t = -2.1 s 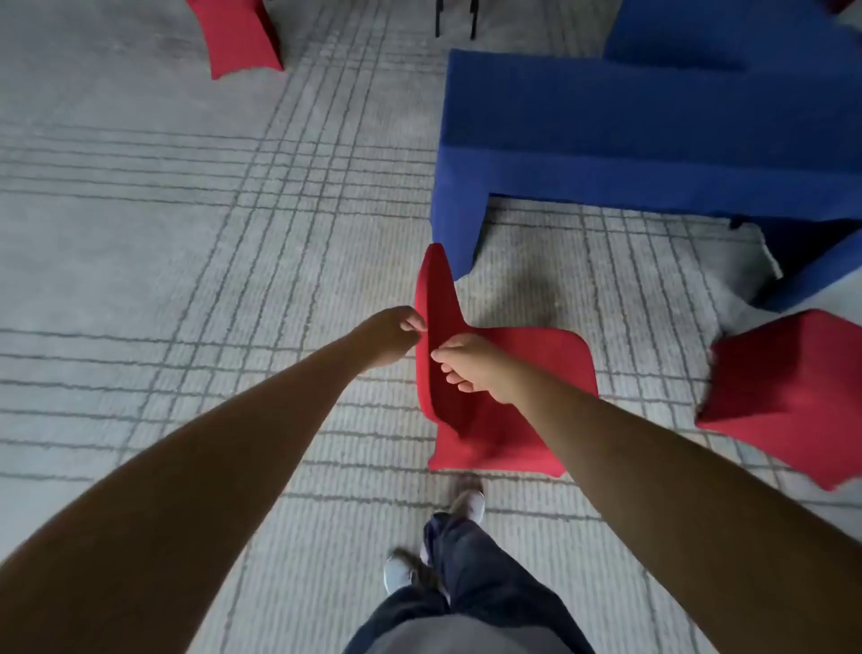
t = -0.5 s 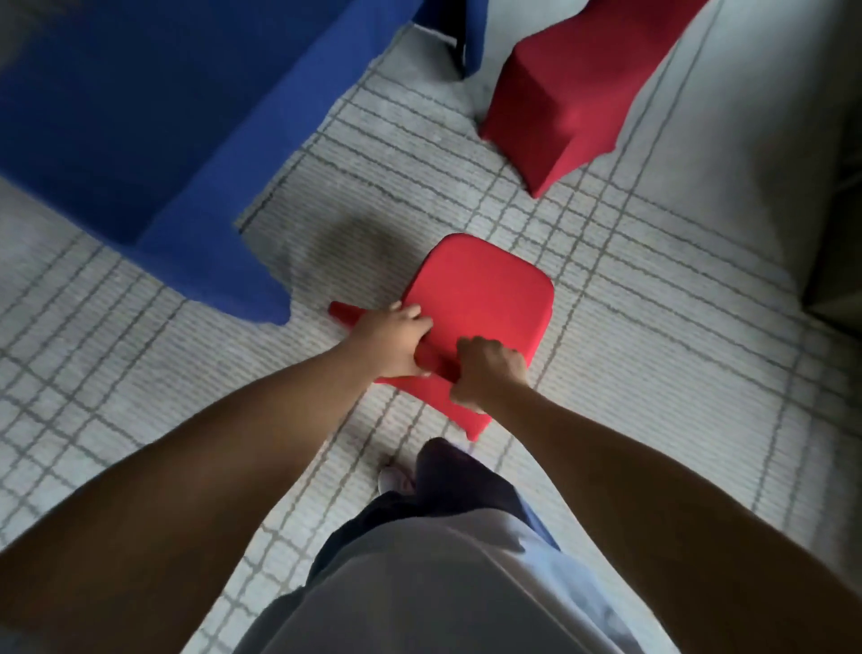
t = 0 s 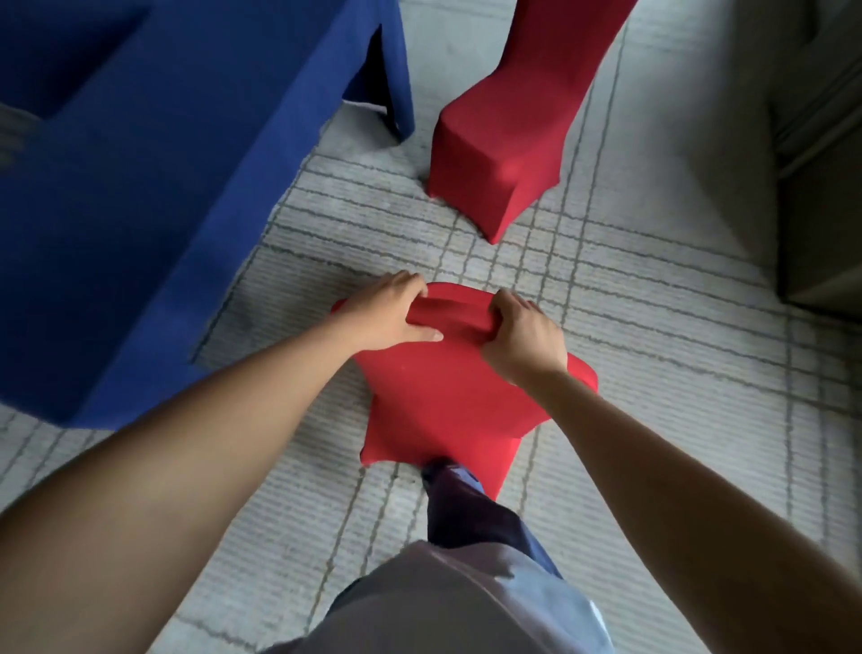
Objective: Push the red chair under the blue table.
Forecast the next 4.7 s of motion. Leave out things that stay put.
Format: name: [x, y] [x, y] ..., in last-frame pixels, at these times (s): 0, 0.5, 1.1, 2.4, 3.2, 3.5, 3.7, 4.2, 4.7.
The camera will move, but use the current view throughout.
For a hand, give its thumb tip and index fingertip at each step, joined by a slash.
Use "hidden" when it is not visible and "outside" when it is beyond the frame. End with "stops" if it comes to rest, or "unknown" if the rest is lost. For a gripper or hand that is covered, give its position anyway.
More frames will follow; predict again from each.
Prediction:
red covered chair: [451, 378] [460, 353] [456, 366] [302, 325] [297, 308] [300, 310] [298, 308] [261, 314] [246, 325]
left hand: [442, 337]/[422, 300] [468, 268]/[446, 242] [440, 330]/[419, 301] [227, 300]/[218, 280] [161, 208]/[134, 211] [168, 231]/[146, 227] [177, 243]/[151, 227] [131, 251]/[110, 243] [122, 280]/[104, 274]
right hand: [496, 342]/[496, 323] [520, 274]/[521, 255] [492, 333]/[489, 320] [256, 250]/[242, 256] [193, 170]/[173, 165] [210, 181]/[185, 174] [222, 190]/[198, 191] [170, 192]/[149, 189] [154, 221]/[129, 210]

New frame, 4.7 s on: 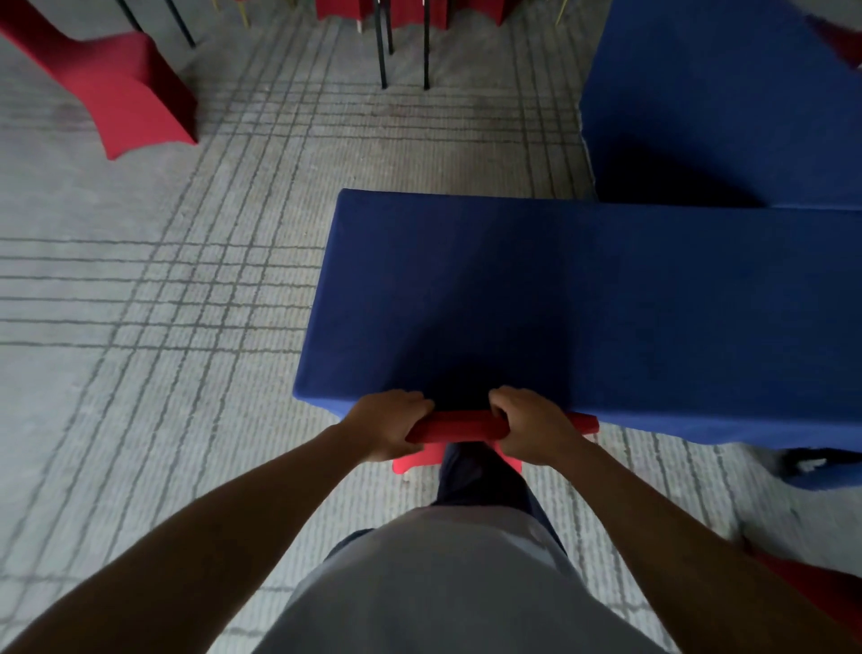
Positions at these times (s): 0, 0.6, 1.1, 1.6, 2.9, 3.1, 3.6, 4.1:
red covered chair: [458, 432] [461, 434] [463, 438] [485, 433] stops
left hand: [423, 447]/[424, 419] [410, 429]/[418, 400] [422, 464]/[413, 422] [446, 524]/[442, 458] outside outside outside outside
right hand: [505, 441]/[504, 422] [495, 437]/[499, 416] [513, 464]/[515, 424] [510, 520]/[525, 463] outside outside outside outside

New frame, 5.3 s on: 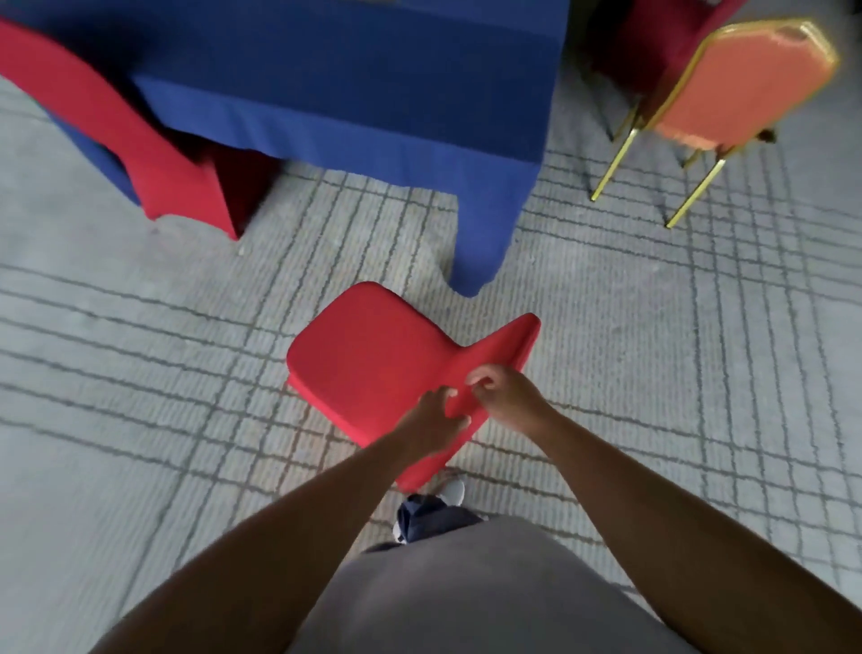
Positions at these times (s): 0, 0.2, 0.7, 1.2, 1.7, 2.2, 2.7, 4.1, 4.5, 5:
red covered chair: [404, 375] [410, 372] [396, 372] [389, 370] [387, 372] [370, 348] [348, 325] [354, 307] [372, 263] [398, 248]
left hand: [466, 416]/[452, 389] [463, 453]/[451, 429] [481, 467]/[451, 434] [496, 422]/[466, 411] [478, 399]/[446, 375] [361, 276]/[325, 278] [269, 192]/[231, 198] [333, 228]/[320, 213] [345, 165]/[336, 149] [365, 73]/[356, 63]
right hand: [476, 389]/[466, 386] [471, 424]/[460, 422] [510, 426]/[491, 392] [522, 388]/[497, 379] [493, 366]/[478, 354] [373, 262]/[380, 234] [283, 181]/[286, 159] [356, 217]/[355, 205] [367, 152]/[368, 144] [387, 68]/[395, 55]

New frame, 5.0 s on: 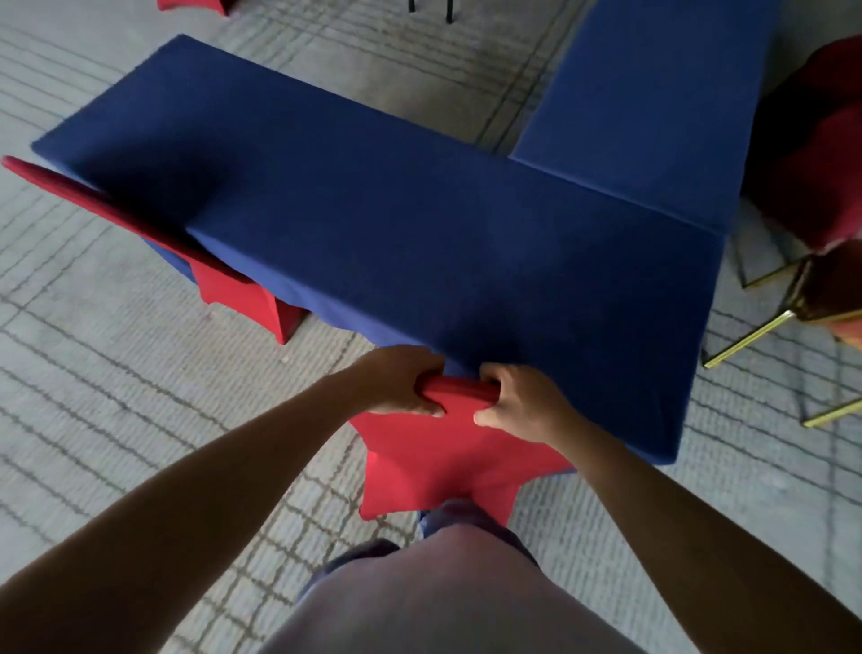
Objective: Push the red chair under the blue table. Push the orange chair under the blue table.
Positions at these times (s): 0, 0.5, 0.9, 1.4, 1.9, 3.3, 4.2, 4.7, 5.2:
red covered chair: [451, 445] [435, 399] [433, 418] [430, 403] [466, 387] [517, 401] [731, 482] hidden hidden
left hand: [442, 413]/[435, 377] [444, 373]/[437, 342] [437, 396]/[436, 368] [421, 401]/[421, 378] [440, 382]/[451, 362] [532, 387]/[503, 376] outside outside outside
right hand: [477, 417]/[493, 400] [483, 374]/[491, 358] [483, 406]/[490, 389] [465, 430]/[469, 408] [490, 411]/[494, 392] [547, 408]/[577, 413] outside outside outside

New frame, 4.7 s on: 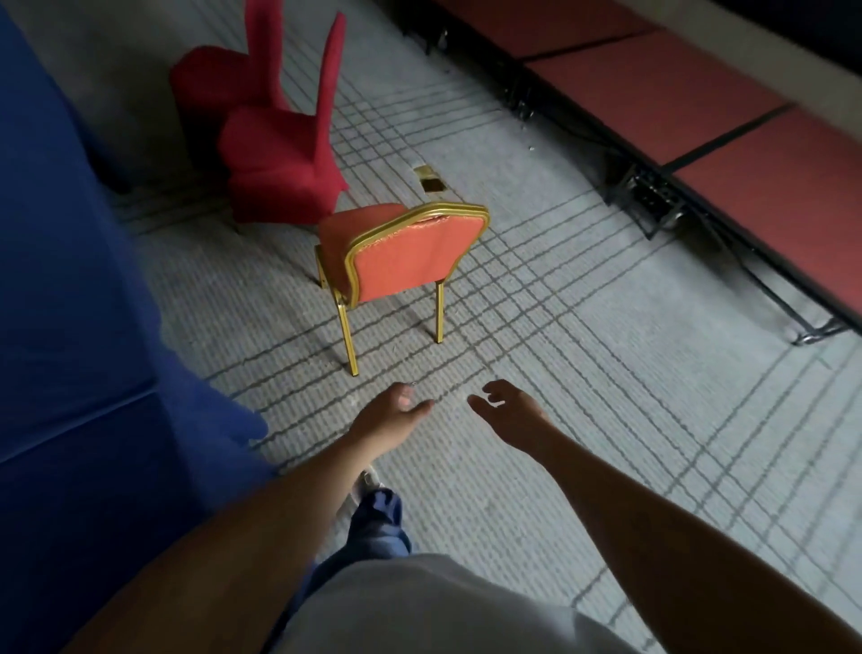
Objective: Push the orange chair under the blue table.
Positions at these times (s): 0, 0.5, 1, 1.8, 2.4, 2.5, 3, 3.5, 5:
orange chair with gold frame: [393, 256] [393, 256] [393, 256] [388, 246] [376, 216] [375, 212] [365, 185] [365, 193] [294, 243]
left hand: [435, 400]/[412, 392] [418, 259]/[400, 254] [417, 219]/[401, 208] [416, 198]/[405, 186] [381, 115]/[369, 114] [376, 103]/[364, 105] [355, 53]/[338, 51] [367, 61]/[356, 59] [317, 127]/[304, 133]
right hand: [468, 399]/[482, 395] [446, 278]/[456, 277] [448, 219]/[450, 203] [441, 199]/[431, 195] [403, 117]/[393, 110] [397, 107]/[389, 98] [369, 53]/[364, 44] [376, 53]/[370, 52] [324, 111]/[323, 101]

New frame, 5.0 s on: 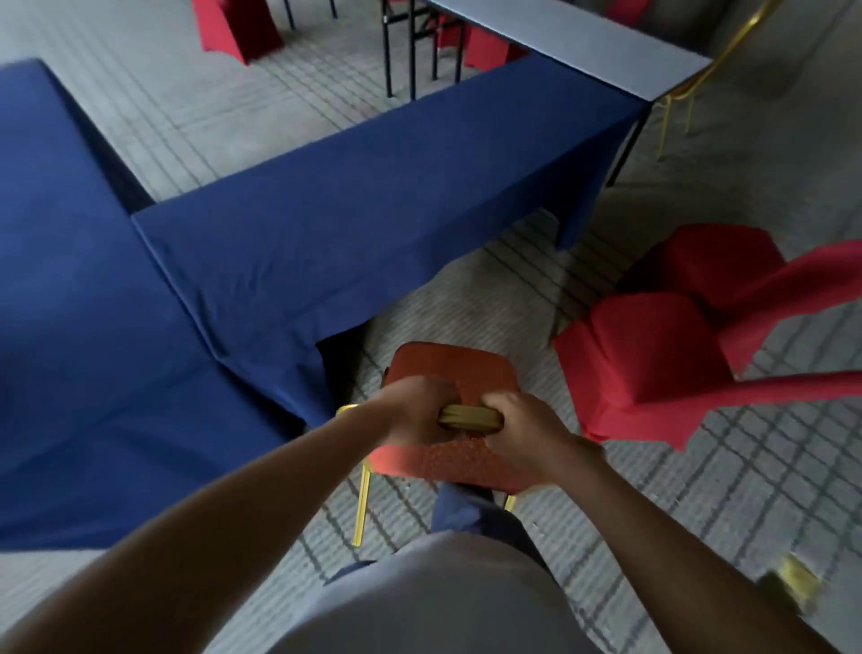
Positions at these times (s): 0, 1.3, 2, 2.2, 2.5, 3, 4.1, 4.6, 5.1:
orange chair with gold frame: [451, 421] [447, 309] [381, 294] [363, 274] [336, 217] [339, 226] [351, 255] [344, 256] [351, 255]
left hand: [460, 431]/[453, 413] [457, 313]/[441, 304] [390, 289]/[379, 283] [371, 273]/[359, 268] [330, 209]/[312, 214] [337, 214]/[323, 220] [350, 275]/[343, 264] [347, 273]/[327, 263] [351, 263]/[333, 266]
right hand: [496, 433]/[499, 429] [463, 310]/[476, 302] [405, 276]/[399, 271] [385, 258]/[375, 258] [344, 198]/[336, 195] [348, 206]/[343, 204] [368, 253]/[358, 252] [361, 252]/[348, 257] [357, 254]/[360, 251]

